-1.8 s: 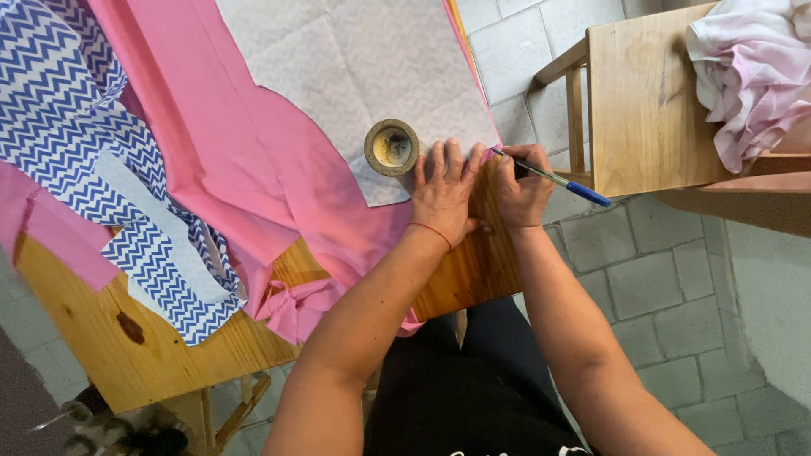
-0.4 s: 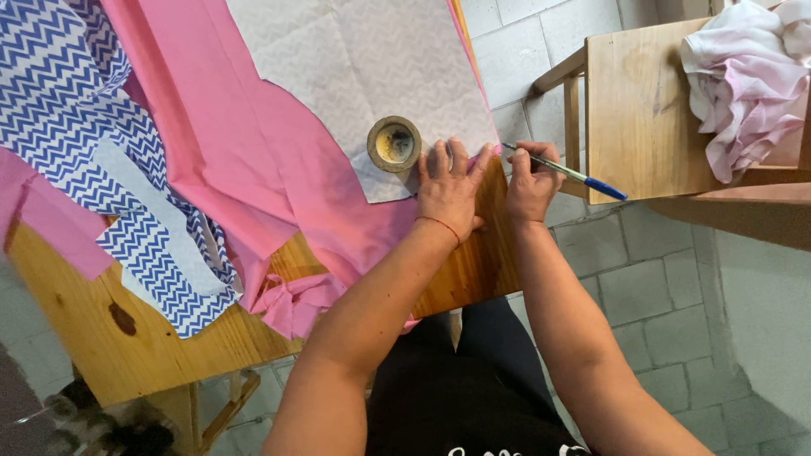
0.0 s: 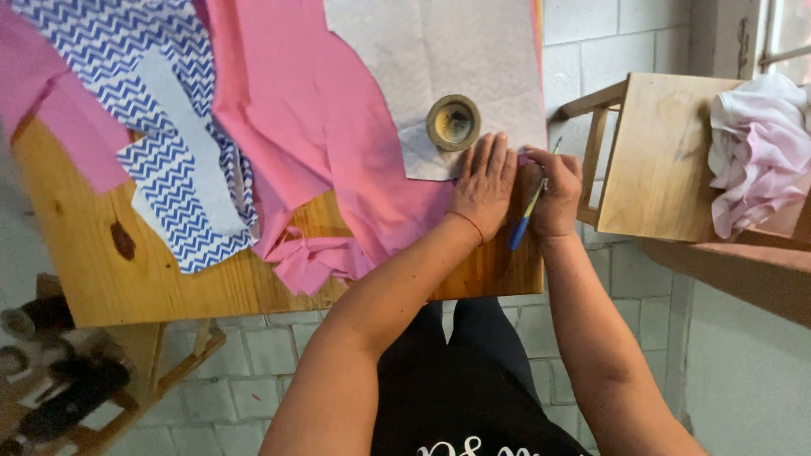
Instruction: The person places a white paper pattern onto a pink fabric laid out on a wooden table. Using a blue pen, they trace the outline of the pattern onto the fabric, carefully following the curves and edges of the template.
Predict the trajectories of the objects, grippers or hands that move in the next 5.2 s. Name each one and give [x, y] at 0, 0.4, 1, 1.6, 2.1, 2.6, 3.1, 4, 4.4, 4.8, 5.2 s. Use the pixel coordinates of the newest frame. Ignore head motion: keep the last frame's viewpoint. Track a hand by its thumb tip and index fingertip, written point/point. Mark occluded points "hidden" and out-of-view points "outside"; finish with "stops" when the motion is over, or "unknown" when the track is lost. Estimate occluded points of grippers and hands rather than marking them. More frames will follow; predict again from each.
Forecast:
blue pen: [536, 194] [527, 194] [524, 195] [518, 221] [442, 235] [424, 229] stops
left hand: [507, 183]/[513, 149] [441, 207]/[445, 174] [416, 195]/[429, 166] [401, 185]/[416, 186] [390, 175]/[408, 177] [382, 183]/[381, 182] [380, 187]/[384, 185] [384, 192]/[390, 187] [385, 194]/[387, 188] [384, 191]/[392, 187] [383, 188]/[394, 188]
right hand: [533, 160]/[528, 154] [526, 162]/[521, 159] [525, 164]/[523, 160] [520, 180]/[533, 157] [419, 199]/[420, 191] [407, 196]/[407, 191] [406, 195]/[406, 189] [403, 193]/[404, 188] [406, 193]/[407, 188] [409, 195]/[410, 191] [414, 195]/[415, 192]

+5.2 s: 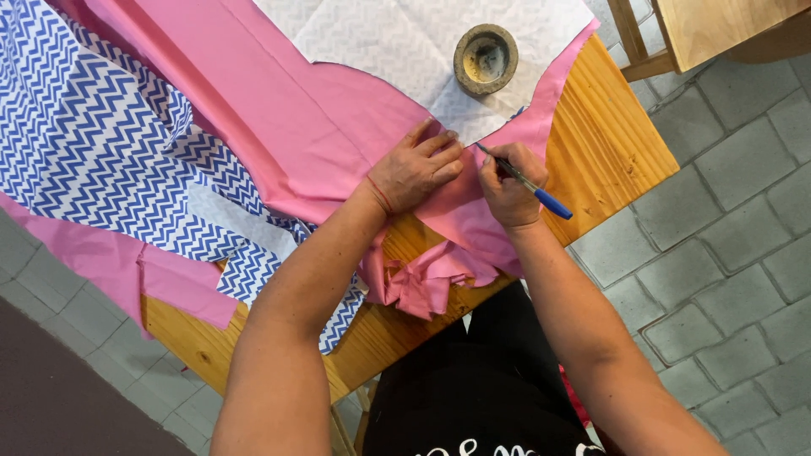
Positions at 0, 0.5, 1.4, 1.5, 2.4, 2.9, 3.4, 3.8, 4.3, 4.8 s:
blue pen: [523, 180] [536, 174] [540, 171] [539, 171] [546, 167] [553, 165] [571, 159] [557, 162] [561, 159] [567, 155]
left hand: [456, 167]/[465, 160] [456, 167]/[475, 157] [456, 170]/[472, 158] [458, 171]/[472, 158] [463, 175]/[472, 158] [468, 183]/[473, 158] [469, 187]/[471, 158] [468, 187]/[471, 158] [468, 183]/[471, 158] [465, 178]/[472, 159]
right hand: [490, 154]/[490, 150] [495, 153]/[496, 149] [502, 148]/[501, 146] [501, 148]/[502, 146] [507, 144]/[507, 141] [516, 140]/[515, 135] [529, 134]/[530, 131] [517, 138]/[516, 135] [523, 133]/[523, 132] [532, 127]/[532, 127]

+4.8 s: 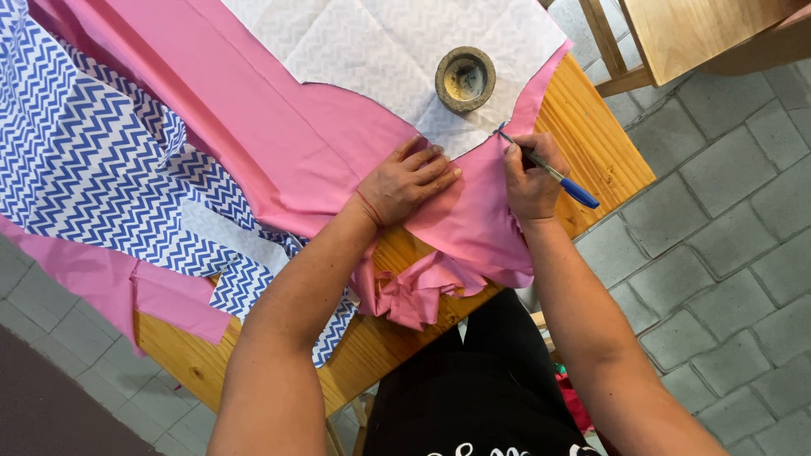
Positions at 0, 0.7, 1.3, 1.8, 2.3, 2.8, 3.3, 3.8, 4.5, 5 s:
blue pen: [547, 168] [557, 163] [558, 161] [560, 160] [557, 162] [556, 165] [554, 164] [554, 176] [521, 160] [538, 146]
left hand: [451, 192]/[458, 173] [453, 195]/[458, 172] [452, 197]/[457, 173] [453, 195]/[457, 172] [454, 199]/[457, 173] [455, 199]/[458, 173] [450, 192]/[458, 173] [445, 186]/[457, 172] [445, 177]/[455, 166] [473, 168]/[471, 155]
right hand: [514, 142]/[514, 142] [518, 140]/[519, 138] [527, 137]/[525, 134] [527, 134]/[527, 131] [522, 137]/[522, 136] [517, 140]/[517, 139] [514, 141]/[514, 139] [516, 146]/[512, 136] [472, 152]/[468, 143] [488, 143]/[484, 135]

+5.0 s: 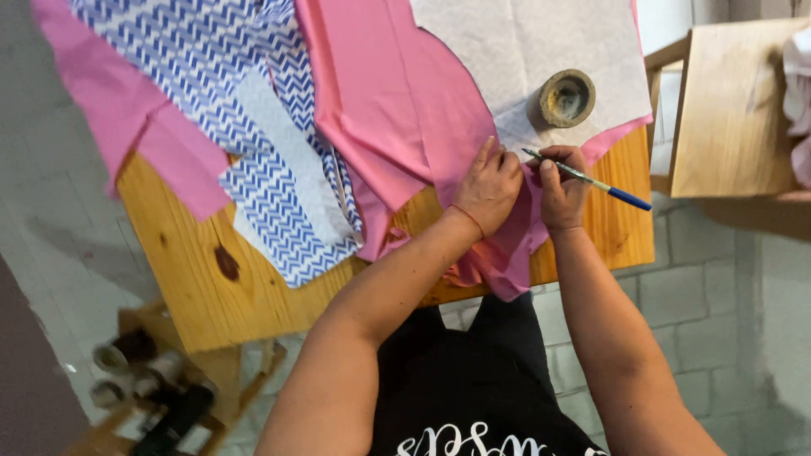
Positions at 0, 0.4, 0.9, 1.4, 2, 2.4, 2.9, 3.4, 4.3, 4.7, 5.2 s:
blue pen: [585, 179] [611, 149] [603, 130] outside [518, 3] [476, 42] [468, 66] [483, 78] stops
left hand: [514, 173]/[518, 162] [533, 168]/[525, 151] [539, 173]/[525, 147] [540, 164]/[519, 144] [535, 138]/[523, 127] [519, 129]/[505, 123] [520, 122]/[513, 130] [522, 129]/[512, 135] [520, 131]/[507, 134] [522, 129]/[501, 136] [523, 128]/[501, 139]
right hand: [547, 155]/[543, 149] [569, 143]/[560, 137] [560, 139]/[553, 134] [570, 28]/[556, 34] [516, 63]/[502, 70] [494, 92]/[488, 99] [487, 113]/[480, 120] [493, 126]/[488, 130] stops

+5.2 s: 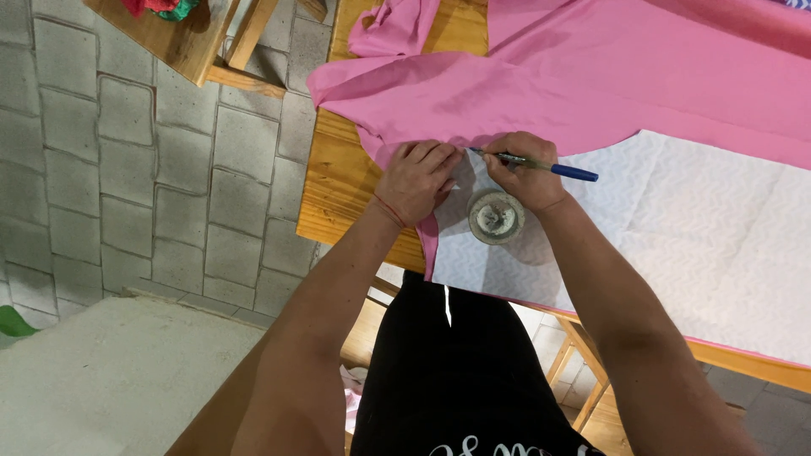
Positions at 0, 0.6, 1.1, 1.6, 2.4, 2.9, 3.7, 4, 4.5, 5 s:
blue pen: [533, 163] [531, 164] [539, 167] [543, 168] [545, 173] [550, 175] [555, 178] [561, 181] [565, 183] [571, 186]
right hand: [485, 152]/[485, 146] [481, 152]/[481, 145] [487, 154]/[491, 145] [492, 156]/[495, 147] [496, 159]/[497, 151] [500, 162]/[503, 153] [510, 163]/[509, 153] [515, 165]/[515, 154] [520, 165]/[519, 157] [527, 168]/[528, 158]

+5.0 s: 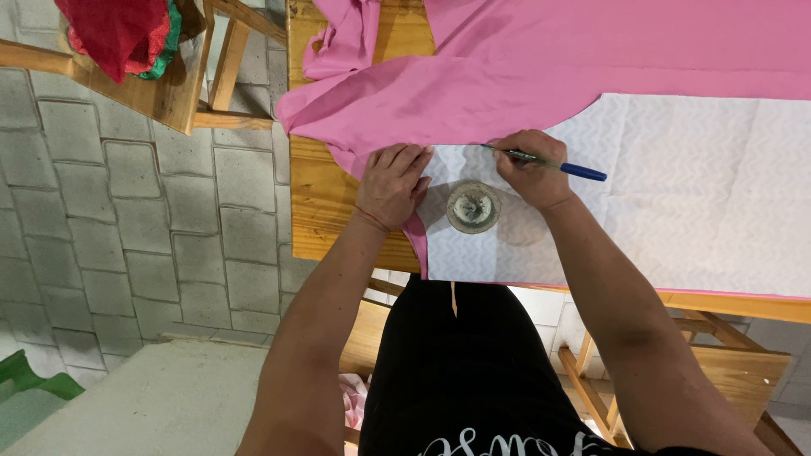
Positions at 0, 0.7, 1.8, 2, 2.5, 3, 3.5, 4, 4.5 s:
blue pen: [544, 161] [546, 164] [547, 168] [549, 169] [555, 169] [563, 169] [570, 169] [576, 169] [583, 170]
right hand: [498, 152]/[496, 142] [503, 151]/[502, 144] [506, 153]/[506, 146] [508, 154]/[509, 145] [512, 151]/[513, 144] [523, 151]/[522, 144] [531, 150]/[529, 142] [535, 149]/[536, 144] [543, 146]/[544, 141]

